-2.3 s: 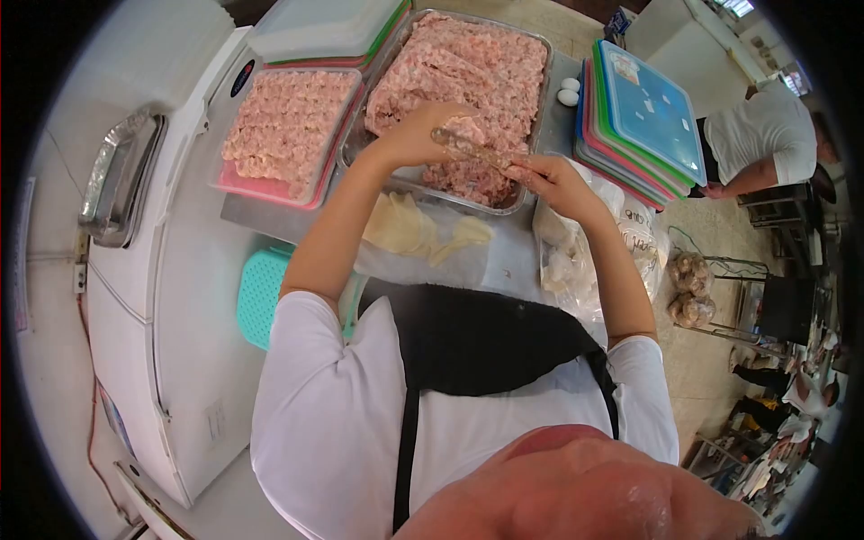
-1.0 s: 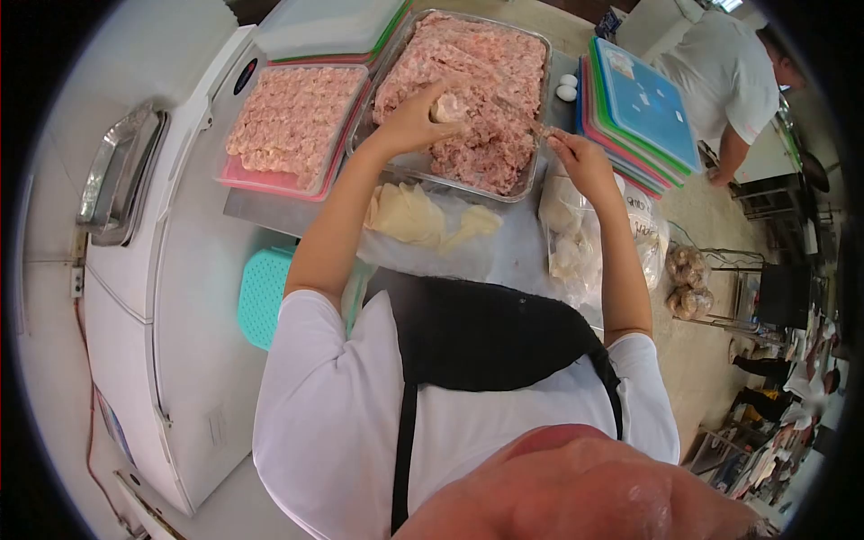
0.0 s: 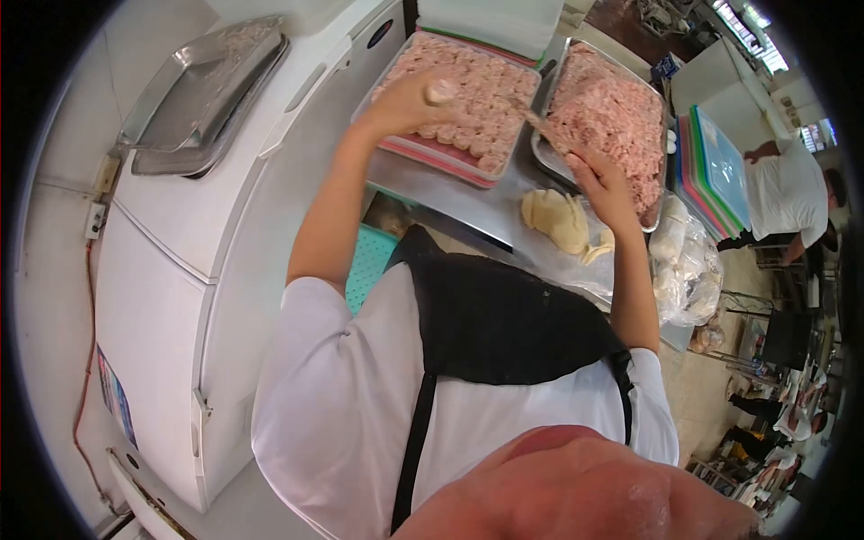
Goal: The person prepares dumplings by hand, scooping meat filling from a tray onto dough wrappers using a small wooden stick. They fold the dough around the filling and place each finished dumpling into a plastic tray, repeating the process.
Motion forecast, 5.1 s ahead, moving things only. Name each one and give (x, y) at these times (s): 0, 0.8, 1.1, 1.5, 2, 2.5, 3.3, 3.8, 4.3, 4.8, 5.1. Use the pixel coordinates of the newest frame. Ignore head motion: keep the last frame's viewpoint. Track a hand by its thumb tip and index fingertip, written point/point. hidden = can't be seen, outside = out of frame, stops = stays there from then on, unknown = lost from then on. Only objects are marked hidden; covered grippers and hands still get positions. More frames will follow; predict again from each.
small wooden stick: (543, 127) (608, 179) (645, 190) (641, 201) (635, 215) (635, 210) (639, 159) (623, 164) (626, 166) (621, 163) (588, 177)
round dough wrapper for a dumpling: hidden hidden hidden hidden (609, 220) (595, 179) (588, 124) (597, 156) (595, 146) (564, 114) (563, 132)
folded dough scrap: (603, 243) (603, 243) (603, 243) (613, 243) (585, 244) (594, 248) stops
left hand: (457, 113)/(448, 84) (402, 113)/(397, 87) (418, 114)/(422, 88) (617, 249)/(622, 240) (610, 216)/(607, 216) (583, 167)/(587, 161) (585, 114)/(590, 108) (591, 141)/(598, 139) (564, 115)/(597, 121) (553, 95)/(556, 87) (573, 149)/(569, 101)
right hand: (573, 162)/(568, 151) (610, 194)/(603, 183) (652, 205)/(648, 196) (652, 215)/(650, 215) (652, 215)/(654, 215) (653, 213)/(655, 216) (644, 162)/(630, 173) (633, 178)/(623, 187) (646, 190)/(643, 176) (631, 168)/(628, 170) (612, 183)/(607, 187)

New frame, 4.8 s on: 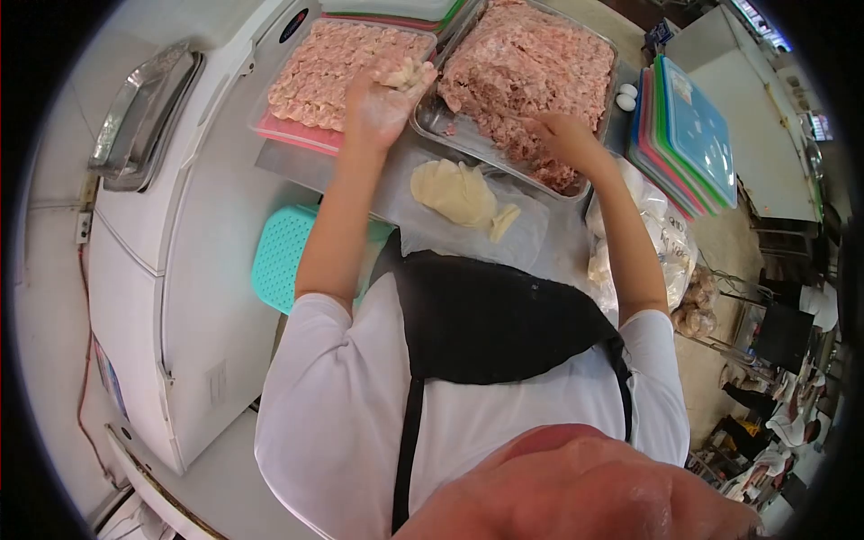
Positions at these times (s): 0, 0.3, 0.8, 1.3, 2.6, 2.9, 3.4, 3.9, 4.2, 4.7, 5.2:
small wooden stick: (520, 120) (481, 141) (553, 126) (588, 142) (296, 134) (441, 151) (486, 170) (504, 161) (532, 151) (576, 171) (591, 167)
round dough wrapper for a dumpling: (404, 77) (405, 97) (499, 112) (529, 117) (265, 132) (289, 115) (247, 91) (263, 95) hidden hidden hidden
left hand: (375, 62)/(397, 49) (422, 114)/(410, 61) (512, 132)/(509, 107) (544, 148)/(551, 102) (277, 156)/(284, 118) (286, 127)/(286, 99) (255, 109)/(246, 82) (265, 110)/(258, 86) (264, 108)/(247, 84) (244, 97)/(257, 93) (283, 89)/(294, 79)
right hand: (531, 125)/(534, 127) (510, 145)/(511, 151) (587, 151)/(582, 137) (614, 169)/(608, 155) (326, 153)/(336, 135) (452, 173)/(463, 161) (491, 195)/(495, 189) (503, 185)/(508, 176) (546, 176)/(545, 165) (593, 195)/(587, 187) (613, 194)/(605, 184)

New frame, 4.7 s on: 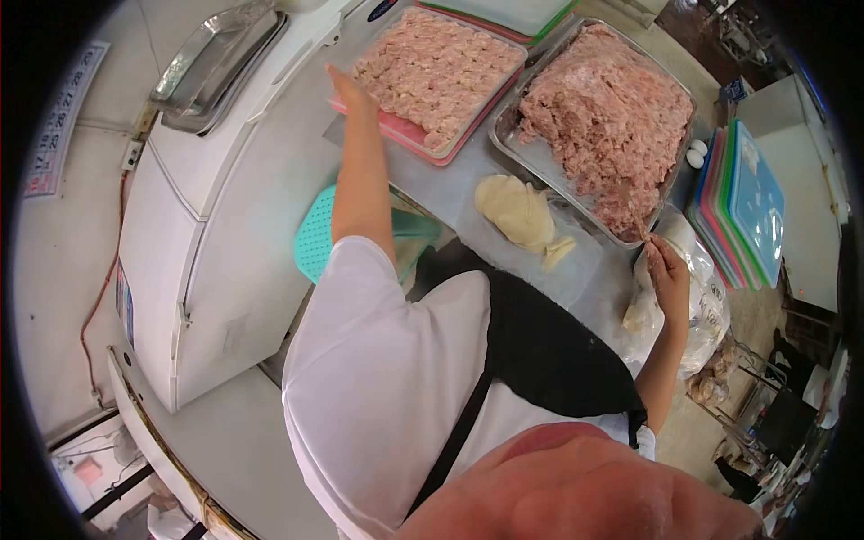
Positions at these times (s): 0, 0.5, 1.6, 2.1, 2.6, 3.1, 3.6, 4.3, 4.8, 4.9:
small wooden stick: (639, 220) (653, 219) (640, 205) (643, 216) hidden hidden hidden (573, 190) (616, 157) (620, 148)
round dough wrapper for a dumpling: hidden hidden hidden hidden hidden hidden (536, 193) (519, 152) (530, 104) (554, 109)
left hand: (326, 67)/(339, 66) (367, 68)/(379, 61) (418, 132)/(406, 110) (334, 64)/(336, 67) (542, 227)/(550, 222) (558, 254)/(561, 248) (545, 184)/(539, 183) (510, 135)/(510, 131) (519, 87)/(536, 82) (534, 88)/(554, 85)
right hand: (649, 248)/(645, 238) (668, 250)/(662, 238) (659, 228)/(645, 233) (656, 221)/(662, 230) (622, 227)/(624, 231) (640, 213)/(642, 215) (615, 207)/(617, 208) (595, 210)/(601, 214) (620, 166)/(607, 180) (622, 158)/(608, 166)

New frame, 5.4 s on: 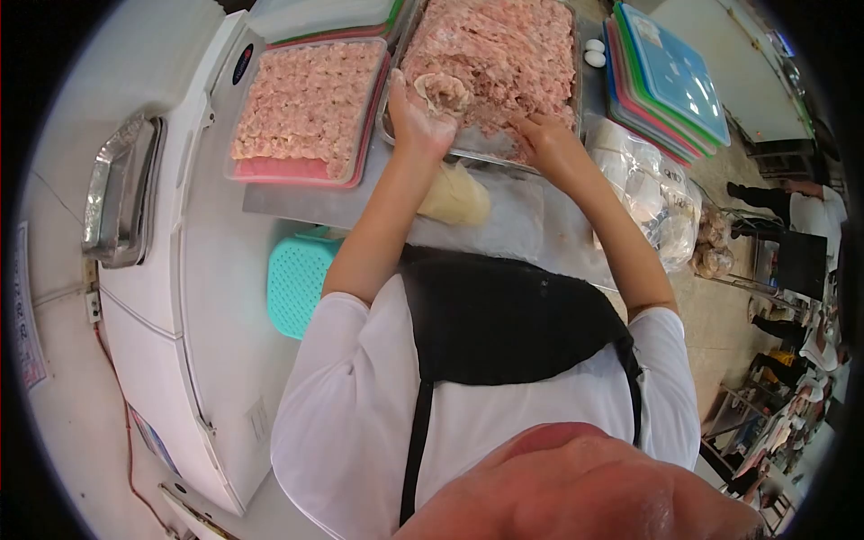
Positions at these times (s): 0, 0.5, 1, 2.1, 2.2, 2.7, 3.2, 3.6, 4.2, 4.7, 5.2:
small wooden stick: (497, 115) (491, 116) (492, 105) (567, 110) (537, 118) (491, 122) (429, 144) (463, 155) (517, 153) (553, 153) (543, 156)
round dough wrapper for a dumpling: (443, 93) (372, 90) (444, 97) (491, 104) (497, 109) (426, 118) (295, 160) (317, 164) hidden hidden hidden
left hand: (390, 77)/(429, 64) (364, 95)/(363, 67) (468, 118)/(456, 88) (518, 125)/(506, 81) (523, 135)/(513, 91) (448, 140)/(435, 100) (297, 172)/(290, 152) (311, 170)/(310, 137) (307, 158)/(305, 131) (456, 193)/(458, 180) (436, 187)/(432, 167)
right hand: (518, 132)/(513, 113) (501, 121)/(513, 121) (534, 119)/(522, 113) (597, 129)/(591, 118) (586, 143)/(575, 128) (534, 140)/(530, 123) (442, 160)/(446, 150) (466, 172)/(470, 161) (577, 140)/(584, 144) (583, 164)/(585, 168) (566, 157)/(570, 158)

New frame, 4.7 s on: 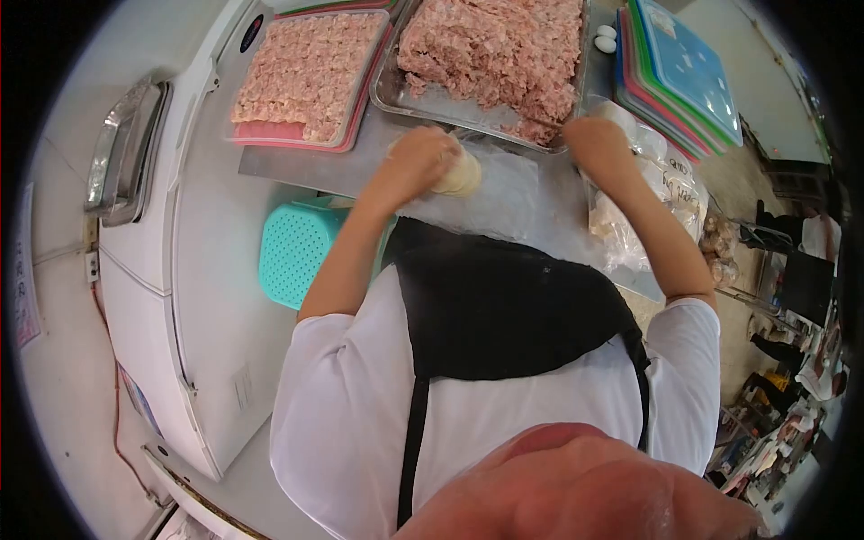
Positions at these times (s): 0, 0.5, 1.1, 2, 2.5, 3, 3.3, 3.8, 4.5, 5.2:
small wooden stick: (547, 126) (538, 129) (496, 125) (500, 72) (477, 78) (540, 63) (520, 77) (549, 85) (540, 85) (327, 120)
round dough wrapper for a dumpling: hidden (417, 142) (404, 123) (411, 72) (441, 50) (451, 29) (479, 67) (471, 62) (445, 58) (306, 120)
left hand: (441, 159)/(446, 147) (421, 152)/(419, 133) (392, 121)/(393, 112) (392, 57)/(412, 47) (382, 26)/(426, 18) (471, 41)/outside (500, 92)/(493, 46) (498, 79)/(473, 56) (467, 84)/(451, 46) (319, 151)/(332, 110)
right hand: (578, 139)/(581, 143) (562, 131)/(566, 133) (528, 128)/(534, 129) (500, 85)/(500, 95) (517, 99)/(517, 87) (564, 82)/(554, 78) (560, 105)/(551, 95) (572, 99)/(574, 92) (559, 102)/(555, 96) (360, 134)/(370, 114)

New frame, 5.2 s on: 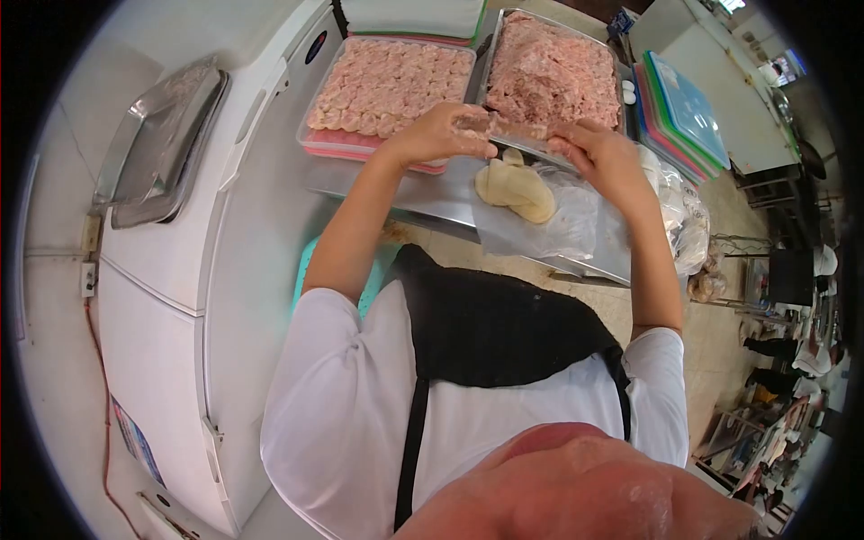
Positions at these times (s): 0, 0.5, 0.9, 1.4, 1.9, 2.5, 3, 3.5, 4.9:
small wooden stick: (516, 130) (436, 120) (558, 156) (603, 158) (592, 159) (585, 161) (580, 163) (555, 154) (599, 105)
round dough wrapper for a dumpling: (471, 127) (397, 118) (384, 130) hidden hidden hidden hidden hidden hidden
round dough wrapper for a dumpling: hidden hidden hidden hidden (502, 176) (546, 150) (542, 125) (511, 93) (576, 109)
left hand: (492, 157)/(491, 124) (417, 140)/(411, 110) (385, 144)/(378, 112) (388, 138)/(392, 111) (502, 165)/(483, 159) (541, 149)/(532, 145) (541, 111)/(539, 115) (506, 78)/(506, 76) (570, 99)/(562, 92)
right hand: (557, 148)/(554, 135) (491, 143)/(491, 130) (575, 173)/(575, 169) (615, 169)/(613, 170) (614, 165)/(616, 168) (626, 159)/(627, 161) (606, 164)/(610, 168) (577, 161)/(582, 166) (593, 117)/(586, 115)

